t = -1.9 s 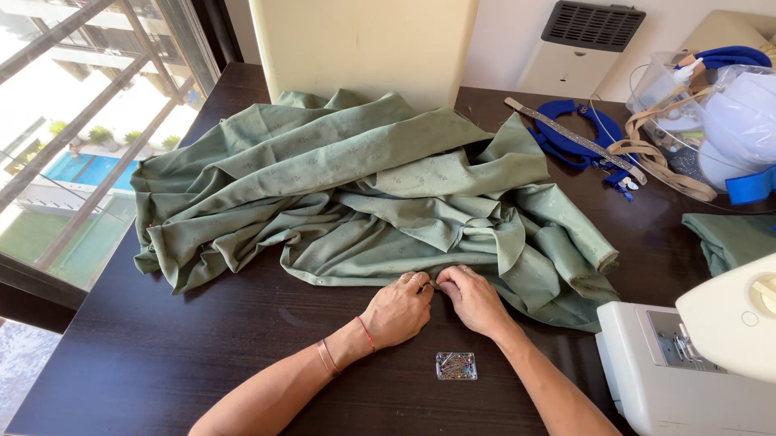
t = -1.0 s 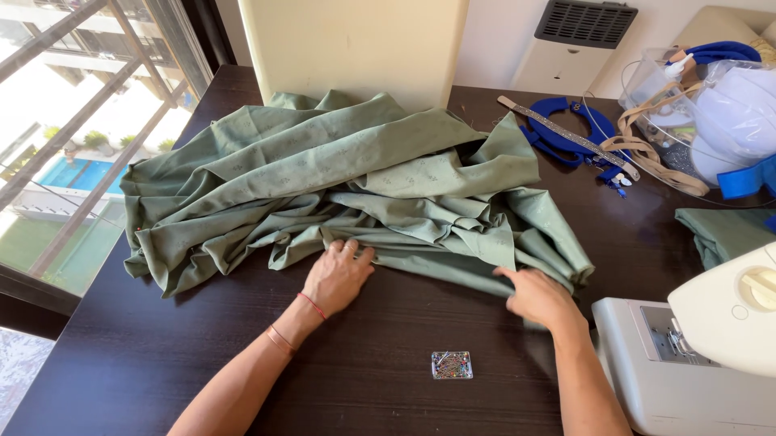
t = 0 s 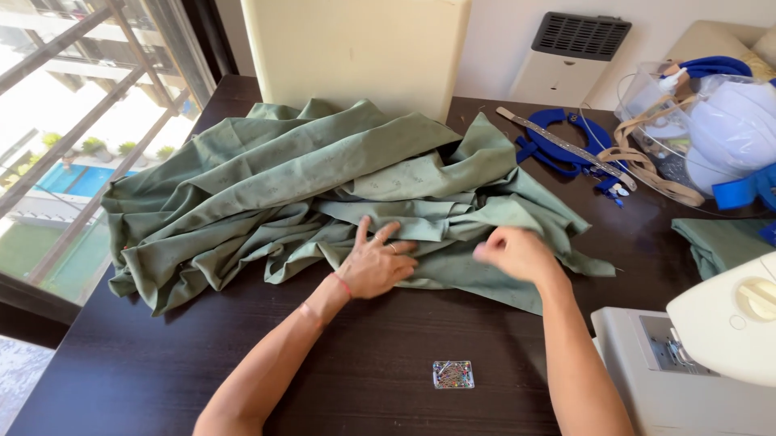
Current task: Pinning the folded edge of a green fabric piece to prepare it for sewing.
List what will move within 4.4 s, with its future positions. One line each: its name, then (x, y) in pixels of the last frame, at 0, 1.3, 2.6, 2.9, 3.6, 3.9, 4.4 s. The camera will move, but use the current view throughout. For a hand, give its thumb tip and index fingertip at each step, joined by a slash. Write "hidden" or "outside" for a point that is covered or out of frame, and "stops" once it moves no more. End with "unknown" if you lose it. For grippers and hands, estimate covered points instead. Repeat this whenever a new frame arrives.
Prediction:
large green fabric piece: (349, 203) (324, 206) (327, 207) (328, 207) (327, 209) (326, 206) (315, 199)
left hand: (413, 269)/(413, 262) (362, 283)/(355, 278) (356, 278)/(352, 279) (356, 276)/(351, 278) (353, 279)/(345, 279) (353, 276)/(344, 277) (316, 267)/(305, 260)
right hand: (475, 258)/(486, 255) (520, 302)/(516, 296) (513, 315)/(514, 311) (517, 310)/(516, 308) (512, 304)/(518, 314) (509, 305)/(518, 312) (472, 286)/(483, 278)

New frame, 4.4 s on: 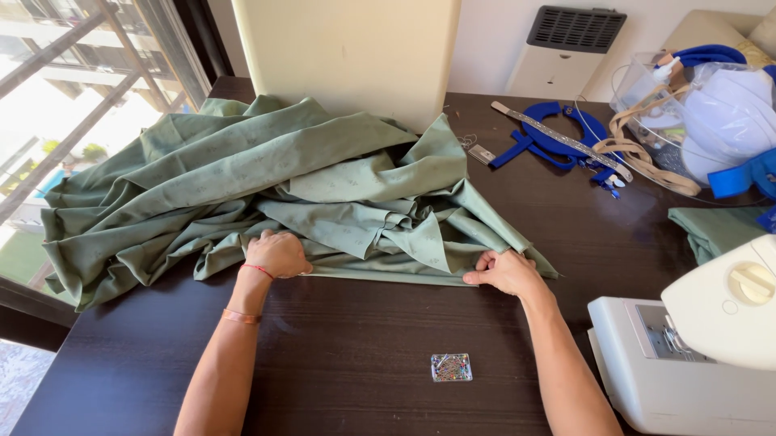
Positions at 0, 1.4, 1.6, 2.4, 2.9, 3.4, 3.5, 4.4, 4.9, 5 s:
sewing pin: hidden hidden hidden hidden (454, 354) (462, 298) (462, 300) (465, 309) (469, 281) (465, 275)
left hand: (309, 268)/(297, 261) (454, 297)/(457, 278) (454, 297)/(457, 279) (454, 301)/(458, 279) (454, 300)/(458, 278) (454, 303)/(450, 293) stops
right hand: (466, 284)/(477, 275) (445, 375)/(452, 374) (443, 366)/(454, 369) (445, 373)/(457, 371) (460, 349)/(454, 353) (468, 300)/(465, 295) (469, 303)/(466, 300) (468, 310)/(464, 309) (477, 273)/(473, 273) (471, 266)/(467, 266)

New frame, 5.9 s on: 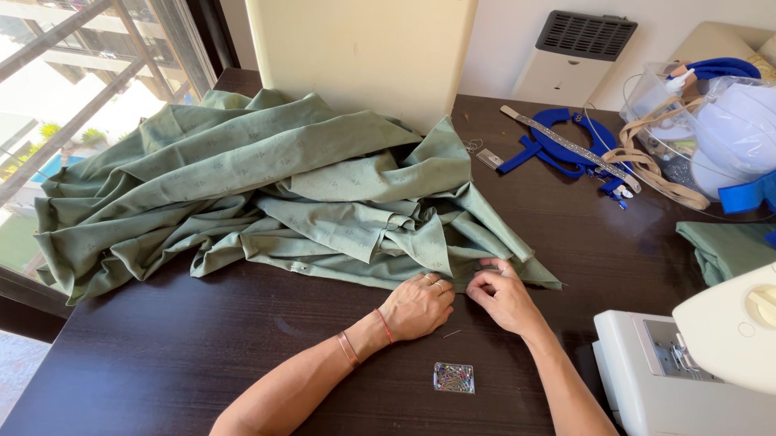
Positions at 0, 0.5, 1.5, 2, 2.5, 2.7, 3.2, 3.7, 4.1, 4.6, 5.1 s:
large green fabric piece: (302, 197) (302, 197) (303, 196) (311, 198) (329, 199) (336, 201) (385, 199) (391, 183) (393, 191) stops
left hand: (452, 308)/(446, 301) (448, 308)/(446, 299) (457, 299)/(457, 288) (374, 287)/(376, 284) (355, 266)/(359, 264) (335, 271)/(333, 273) (337, 233)/(334, 235) (335, 217)/(340, 209) (323, 283)/(328, 276) (338, 287)/(333, 284) (336, 281)/(331, 287)
right hand: (469, 290)/(471, 288) (462, 291)/(462, 290) (415, 240)/(439, 223) (535, 193)/(529, 195) (381, 258)/(390, 204) (432, 208)/(432, 210) (421, 261)/(429, 247) (474, 253)/(484, 235) (422, 282)/(410, 264) (441, 286)/(436, 276) (439, 279)/(445, 284)

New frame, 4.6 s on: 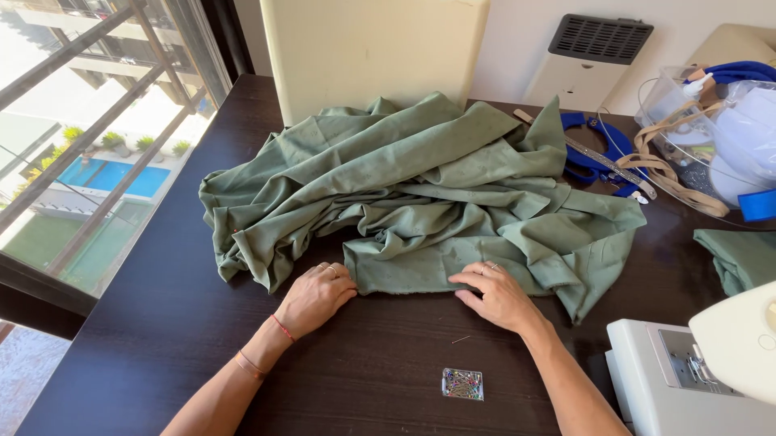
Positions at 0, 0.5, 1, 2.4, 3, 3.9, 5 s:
left hand: (356, 291)/(351, 288) (355, 285)/(349, 291) (354, 288)/(344, 289) (353, 280)/(346, 282) (352, 283)/(347, 283) (371, 266)/(380, 267) (398, 280)/(442, 280)
right hand: (459, 292)/(454, 282) (457, 285)/(463, 290) (456, 288)/(466, 290) (458, 280)/(466, 282) (459, 276)/(470, 284) (460, 280)/(461, 275) (478, 344)/(471, 353)

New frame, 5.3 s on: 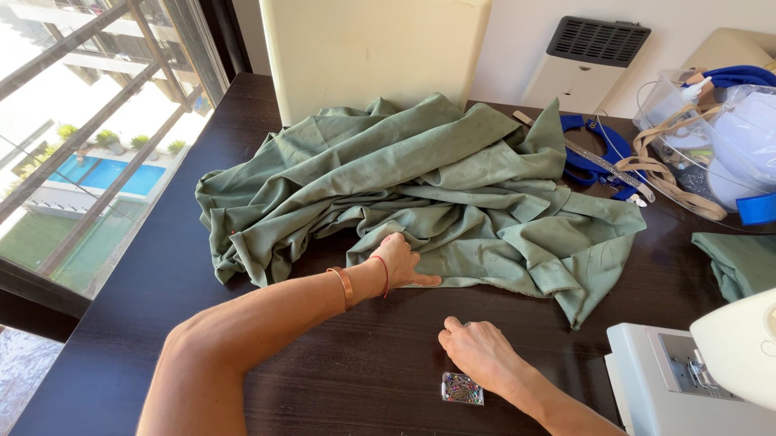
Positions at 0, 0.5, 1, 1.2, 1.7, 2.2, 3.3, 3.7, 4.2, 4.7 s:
left hand: (391, 285)/(439, 283) (388, 288)/(439, 282) (398, 275)/(434, 284) (396, 274)/(435, 284) (397, 276)/(433, 284) (392, 274)/(430, 286) (394, 275)/(429, 285) (392, 274)/(431, 287) (391, 274)/(422, 283) (357, 272)/(356, 284)
right hand: (473, 343)/(463, 352) (443, 332)/(450, 333) (445, 270)/(446, 271) (446, 271)/(448, 272) (456, 282)/(463, 283) (456, 286)/(463, 286) (453, 294)/(457, 293) (450, 292)/(452, 291) (443, 288)/(446, 283) (456, 355)/(458, 358)

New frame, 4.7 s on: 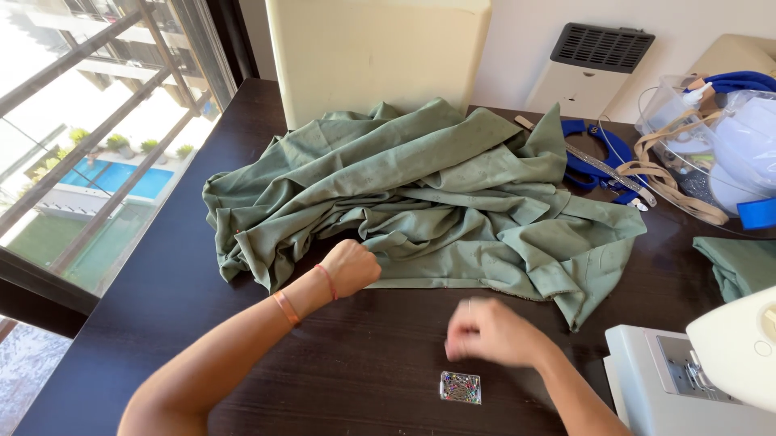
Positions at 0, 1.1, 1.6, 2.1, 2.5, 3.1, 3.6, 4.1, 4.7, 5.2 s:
sewing pin: hidden hidden hidden (452, 365) hidden hidden hidden (385, 273) (369, 278) (368, 281)
left hand: (358, 269)/(358, 281) (354, 278)/(337, 265) (348, 274)/(346, 277) (347, 271)/(341, 261) (347, 272)/(336, 258) (350, 282)/(337, 257) stops
right hand: (452, 350)/(454, 353) (467, 380)/(469, 386) (467, 380)/(477, 389) (457, 365)/(461, 369) (436, 309)/(414, 299) (402, 293)/(387, 278) (404, 281)/(388, 282) (391, 276)/(385, 271) (370, 272)/(371, 262) (368, 273)/(374, 275)

